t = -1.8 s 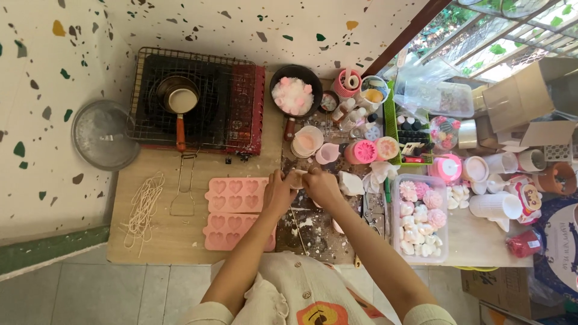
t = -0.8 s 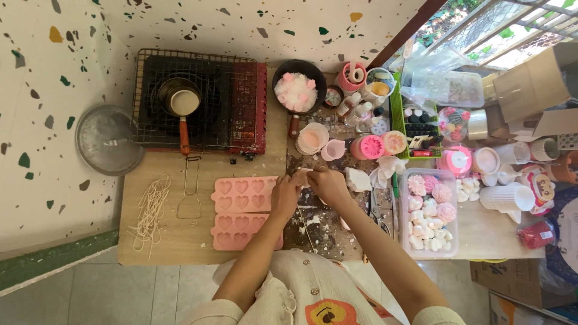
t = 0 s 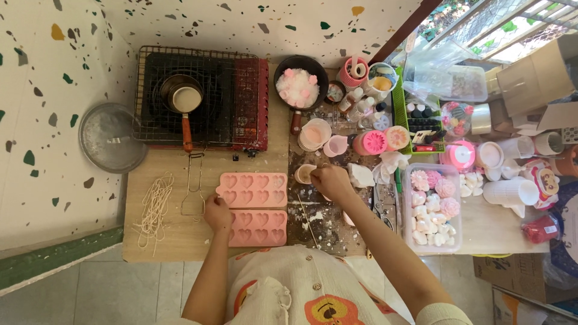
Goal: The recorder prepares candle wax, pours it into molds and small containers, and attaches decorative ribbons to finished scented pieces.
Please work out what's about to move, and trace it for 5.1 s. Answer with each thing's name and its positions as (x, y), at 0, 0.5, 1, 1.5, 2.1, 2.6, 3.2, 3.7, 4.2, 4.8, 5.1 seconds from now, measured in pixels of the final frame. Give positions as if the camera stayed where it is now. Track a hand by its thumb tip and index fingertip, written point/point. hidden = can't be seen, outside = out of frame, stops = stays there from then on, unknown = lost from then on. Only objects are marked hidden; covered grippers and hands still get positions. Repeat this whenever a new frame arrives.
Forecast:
small pink pouring cup: (305, 173) (305, 173) (305, 173) (305, 173) (305, 173) (305, 173) (305, 173) (308, 172) (311, 175) (348, 183) (382, 199)
thin metal stirring spoon: hidden hidden hidden hidden hidden hidden hidden hidden (318, 173) (353, 175) (394, 199)
left hand: (219, 197)/(218, 193) (230, 192)/(223, 179) (233, 188)/(228, 177) (234, 188)/(230, 176) (236, 188)/(230, 180) (235, 188)/(228, 181) (235, 188)/(232, 184) (305, 194)/(293, 162) (314, 184)/(308, 166) (348, 196)/(347, 169) (375, 210)/(378, 179)
right hand: (314, 178)/(318, 180) (312, 176)/(315, 177) (314, 174)/(317, 175) (314, 176)/(316, 177) (315, 175)/(315, 174) (315, 176)/(315, 176) (315, 176)/(317, 179) (313, 178)/(314, 177) (318, 180)/(318, 178) (365, 184)/(361, 172) (401, 207)/(398, 192)

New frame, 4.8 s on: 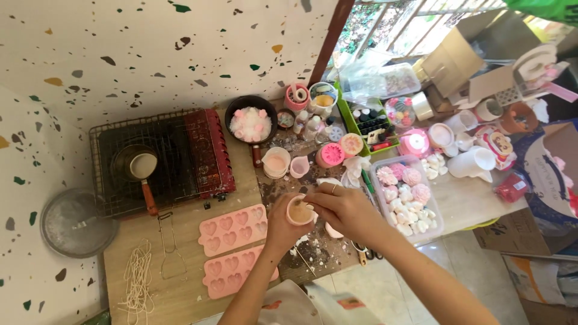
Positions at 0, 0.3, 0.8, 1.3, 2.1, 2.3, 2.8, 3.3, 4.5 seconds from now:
small pink pouring cup: (301, 211) (324, 222) (339, 241) (342, 239) (348, 247) (346, 245) (347, 247) (347, 245) (353, 251)
thin metal stirring spoon: (301, 204) (329, 221) hidden hidden (349, 243) (348, 242) (346, 256) (345, 253) (354, 259)
left hand: (312, 220)/(302, 196) (332, 229)/(324, 199) (348, 243)/(335, 212) (350, 242)/(340, 211) (351, 251)/(343, 216) (349, 249)/(344, 217) (347, 245)/(340, 216) (346, 246)/(341, 216) (353, 255)/(346, 221)
right hand: (314, 209)/(307, 199) (337, 226)/(330, 213) (352, 246)/(346, 231) (351, 260)/(354, 251) (357, 274)/(355, 256) (353, 275)/(353, 259) (349, 287)/(354, 276) (355, 292)/(351, 272) (370, 290)/(362, 275)

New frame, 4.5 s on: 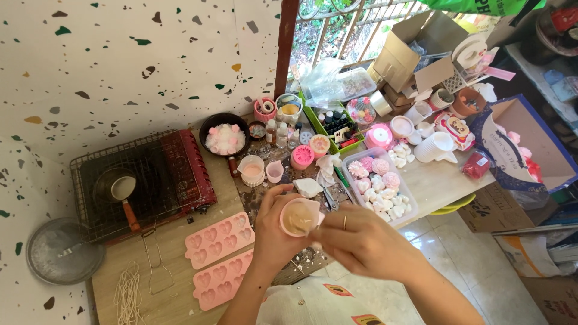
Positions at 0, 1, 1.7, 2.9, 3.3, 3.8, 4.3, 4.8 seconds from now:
thin metal stirring spoon: (304, 227) (306, 211) (303, 214) (303, 211) (300, 217) (296, 216) (301, 225) (330, 222)
right hand: (322, 252)/(312, 239) (322, 235)/(314, 215) (316, 238)/(308, 224) (312, 221)/(308, 209) (307, 233)/(303, 224) (302, 233)/(299, 225) (316, 244)/(314, 229) (366, 264)/(365, 245)

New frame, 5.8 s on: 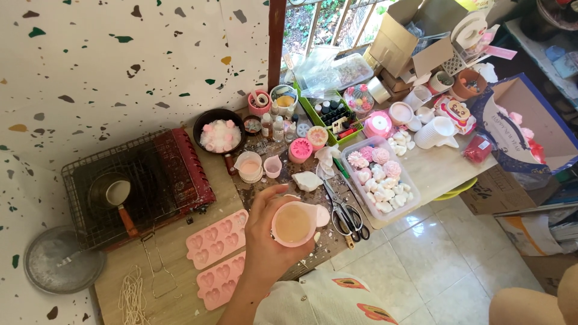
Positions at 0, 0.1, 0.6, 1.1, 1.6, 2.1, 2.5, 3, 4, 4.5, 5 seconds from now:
small pink pouring cup: (294, 224) (294, 225) (296, 224) (295, 217) (294, 215) (294, 215) (292, 217) (290, 217) (291, 234) (289, 229) (284, 228)
thin metal stirring spoon: hidden hidden (295, 227) hidden hidden hidden hidden hidden (302, 238) (304, 231) (300, 230)
left hand: (311, 236)/(297, 202) (312, 236)/(298, 203) (318, 241)/(302, 203) (319, 231)/(301, 196) (320, 229)/(300, 196) (317, 229)/(298, 197) (318, 231)/(299, 197) (312, 229)/(298, 198) (301, 235)/(299, 215) (300, 232)/(296, 211) (296, 234)/(289, 209)

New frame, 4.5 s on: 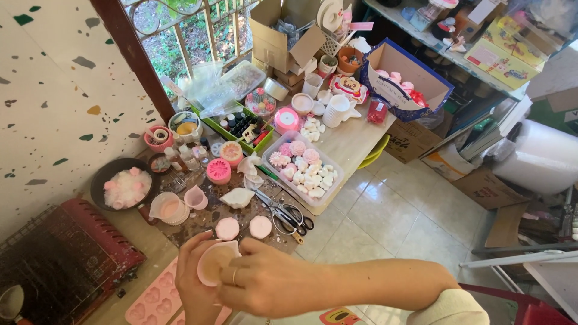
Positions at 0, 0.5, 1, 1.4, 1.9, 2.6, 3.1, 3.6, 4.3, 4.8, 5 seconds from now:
small pink pouring cup: (218, 264) (212, 265) (209, 265) (200, 260) (189, 273) (191, 268) (190, 270) (190, 269) (194, 265) (190, 269) (191, 271)
white molded wax piece: hidden hidden hidden hidden hidden hidden hidden (317, 189) (304, 165) (305, 160) (306, 153)
left hand: (231, 261)/(218, 242) (228, 264)/(210, 243) (227, 262)/(208, 242) (222, 262)/(201, 243) (213, 272)/(187, 251) (213, 268)/(190, 247) (212, 268)/(188, 249) (212, 266)/(187, 247) (215, 263)/(192, 244) (212, 266)/(189, 248) (212, 268)/(189, 250)
right hand: (240, 302)/(240, 290) (233, 295)/(234, 285) (230, 295)/(226, 286) (261, 239)/(246, 212) (321, 192)/(323, 188) (316, 198)/(313, 193) (314, 199)/(312, 191) (313, 182)/(313, 182) (308, 167)/(301, 152) (310, 160)/(302, 150) (310, 154)/(304, 148)

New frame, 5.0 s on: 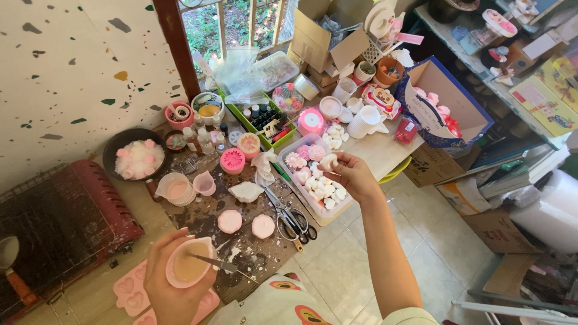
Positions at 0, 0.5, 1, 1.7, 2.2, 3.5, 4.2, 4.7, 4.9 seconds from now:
small pink pouring cup: (190, 263) (195, 268) (213, 260) (212, 268) (210, 265) (213, 261) (213, 255) (208, 259) (207, 259)
thin metal stirring spoon: (214, 262) (219, 265) (221, 265) hidden hidden (197, 289) (196, 271) (198, 275) (194, 272)
white molded wax piece: (329, 162) (338, 175) hidden hidden hidden hidden hidden hidden hidden
left hand: (212, 264)/(192, 241) (216, 270)/(195, 244) (231, 267)/(213, 238) (239, 271)/(219, 244) (233, 265)/(219, 243) (234, 264)/(209, 241) (223, 264)/(206, 238) stops
right hand: (332, 164)/(327, 157) (336, 174)/(337, 170) (242, 286)/(233, 257) (212, 288)/(205, 277) (218, 292)/(215, 285) (216, 299)/(207, 289) (212, 300)/(203, 290) stops

